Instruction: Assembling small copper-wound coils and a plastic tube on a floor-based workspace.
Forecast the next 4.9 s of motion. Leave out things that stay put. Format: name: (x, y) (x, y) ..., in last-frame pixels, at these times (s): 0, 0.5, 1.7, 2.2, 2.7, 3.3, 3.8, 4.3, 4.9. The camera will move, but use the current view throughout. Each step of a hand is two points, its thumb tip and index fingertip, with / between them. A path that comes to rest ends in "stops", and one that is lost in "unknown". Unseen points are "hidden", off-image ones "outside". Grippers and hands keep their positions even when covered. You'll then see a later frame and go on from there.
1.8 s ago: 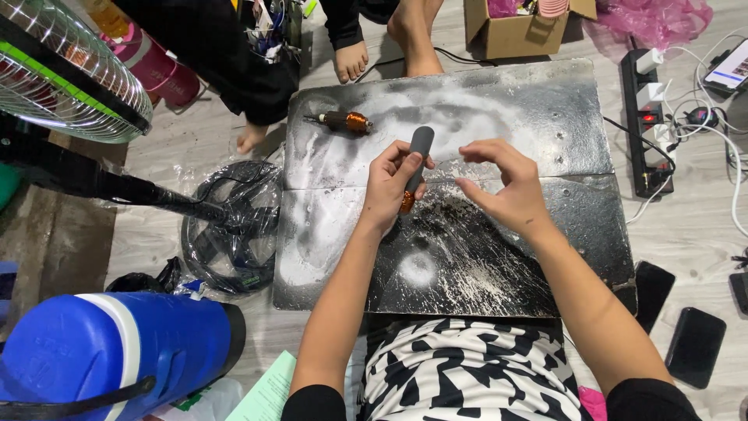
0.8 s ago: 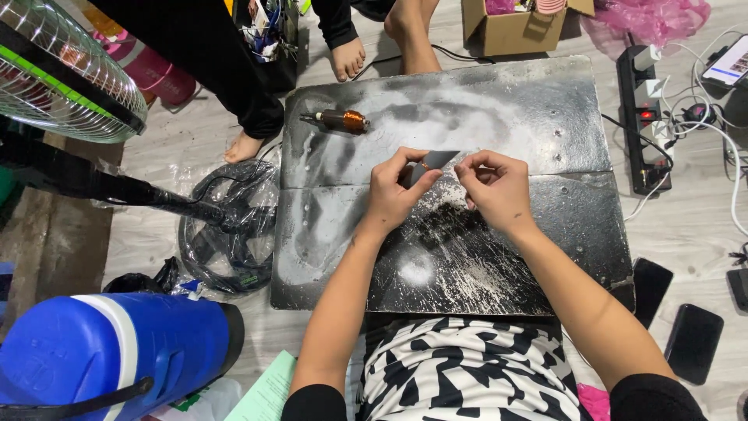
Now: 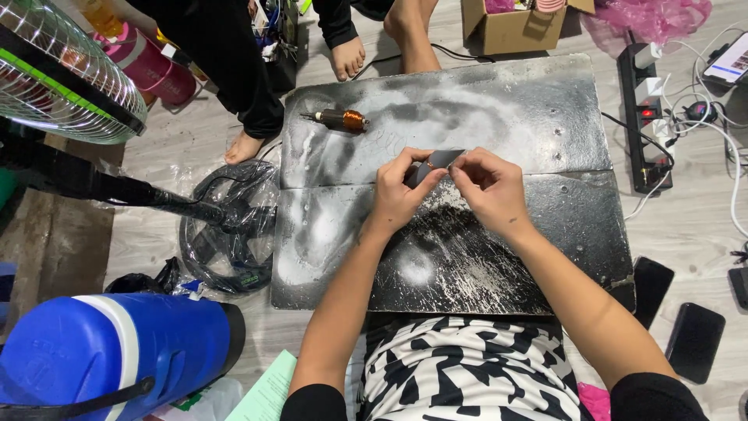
gray plastic tube with copper winding: (428, 168) (420, 160) (418, 162) (427, 171) (432, 176) (433, 179) (445, 181) (450, 180) (451, 170)
left hand: (444, 168)/(435, 156) (432, 161)/(423, 154) (428, 159)/(424, 157) (442, 174)/(434, 161) (446, 184)/(436, 165) (447, 185)/(438, 164) (450, 184)/(450, 163) (448, 191)/(452, 170) (444, 205)/(429, 151)
right hand: (455, 171)/(454, 169) (447, 172)/(443, 170) (465, 165)/(458, 157) (471, 153)/(460, 156) (475, 152)/(464, 155) (457, 188)/(446, 168) (453, 189)/(445, 168) (456, 189)/(447, 170) (473, 166)/(468, 151)

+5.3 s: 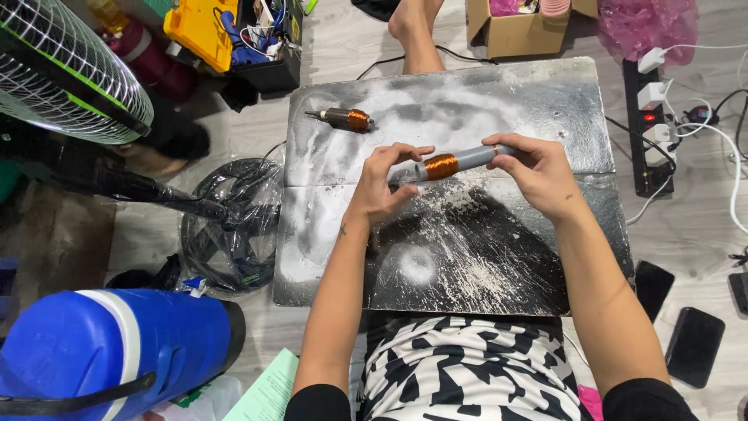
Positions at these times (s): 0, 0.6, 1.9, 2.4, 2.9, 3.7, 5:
gray plastic tube with copper winding: (465, 159) (498, 122) (473, 140) (474, 139) (469, 144) (462, 146) (463, 157)
left hand: (422, 195)/(420, 163) (437, 180)/(436, 184) (461, 156)/(471, 148) (452, 160)/(456, 160) (461, 164)/(465, 153) (454, 162)/(463, 165) (443, 180)/(449, 131)
right hand: (492, 158)/(488, 142) (519, 133)/(516, 114) (501, 144)/(495, 126) (504, 143)/(495, 126) (497, 146)/(489, 130) (491, 148)/(483, 132) (487, 157)/(484, 138)

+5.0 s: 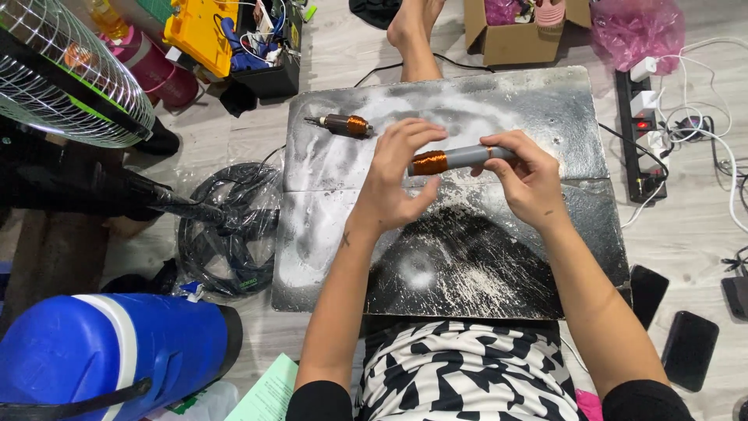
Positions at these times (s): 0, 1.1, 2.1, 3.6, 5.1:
gray plastic tube with copper winding: (460, 158) (458, 160) (451, 159) (440, 159) (407, 149)
left hand: (441, 181)/(447, 132) (441, 166)/(445, 149) (452, 172)/(467, 151) (450, 160)/(455, 136) (431, 152)/(417, 129)
right hand: (484, 158)/(482, 140) (485, 159)/(480, 141) (472, 161)/(469, 143) (459, 178)/(459, 167) (475, 169)/(471, 151)

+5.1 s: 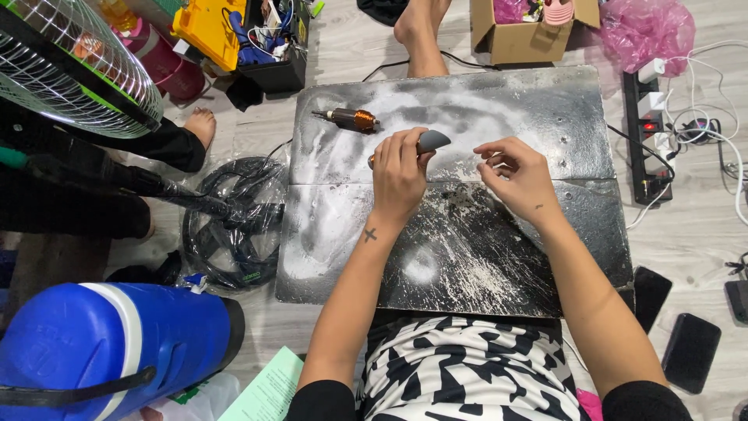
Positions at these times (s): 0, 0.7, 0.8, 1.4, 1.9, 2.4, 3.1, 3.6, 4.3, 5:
gray plastic tube with copper winding: (414, 146) (404, 143) (403, 143) (399, 136) (343, 107) (282, 116) (257, 130) (326, 133) (442, 139) (436, 163)
left hand: (438, 150)/(425, 126) (426, 145)/(411, 122) (427, 144)/(412, 122) (421, 141)/(407, 120) (353, 100)/(348, 89) (291, 112)/(293, 99) (267, 129)/(272, 126) (339, 131)/(337, 113) (457, 148)/(456, 124) (449, 170)/(442, 150)
right hand: (481, 168)/(479, 150) (482, 168)/(479, 148) (483, 173)/(478, 148) (482, 176)/(466, 174) (488, 239)/(477, 234) (497, 211)/(493, 201) (516, 195)/(507, 186) (513, 181)/(517, 162) (468, 152)/(469, 151) (463, 165)/(462, 164)

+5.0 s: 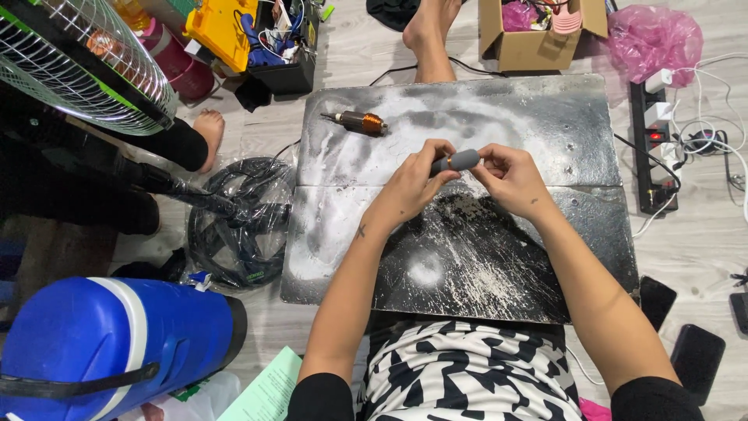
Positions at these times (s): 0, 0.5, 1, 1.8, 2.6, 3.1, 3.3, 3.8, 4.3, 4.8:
gray plastic tube with copper winding: (444, 165) (458, 193) (453, 178) (452, 171) (463, 198) (452, 178) (449, 167) (449, 180) (460, 197) (449, 172)
left hand: (457, 172)/(450, 152) (468, 200)/(464, 187) (460, 183)/(455, 169) (465, 178)/(460, 159) (469, 206)/(466, 193) (459, 183)/(455, 171) (457, 174)/(451, 158) (462, 190)/(461, 172) (466, 209)/(464, 194) (457, 179)/(452, 160)
right hand: (471, 168)/(469, 167) (491, 167)/(487, 165) (478, 185)/(477, 183) (474, 178)/(469, 179) (491, 171)/(489, 173) (477, 182)/(475, 184) (474, 182)/(472, 182) (475, 180)/(473, 175) (484, 172)/(483, 172) (472, 181)/(468, 180)

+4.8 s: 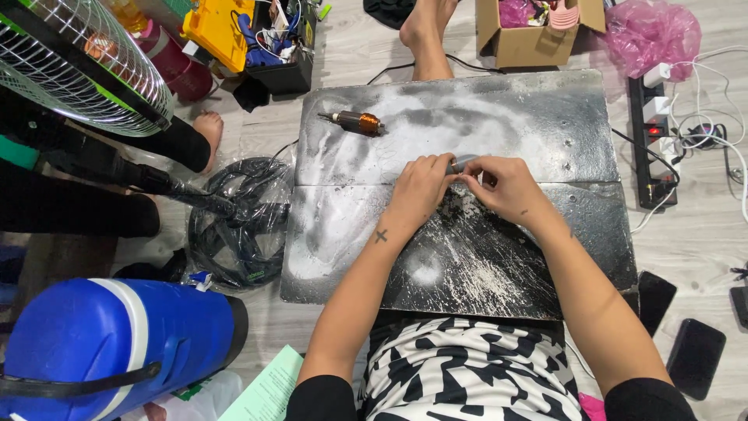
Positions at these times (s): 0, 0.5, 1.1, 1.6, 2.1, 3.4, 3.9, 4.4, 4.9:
left hand: (455, 176)/(450, 157) (456, 168)/(451, 148) (459, 167)/(456, 143) (462, 163)/(454, 144) (465, 167)/(459, 143) (466, 169)/(460, 143) (463, 164)/(458, 142) (467, 171)/(462, 145) (465, 170)/(460, 145)
right hand: (469, 178)/(466, 178) (469, 170)/(469, 169) (466, 172)/(467, 171) (468, 169)/(469, 167) (472, 166)/(468, 167) (479, 173)/(476, 169) (476, 182)/(474, 177) (471, 180)/(484, 172) (475, 185)/(489, 168)

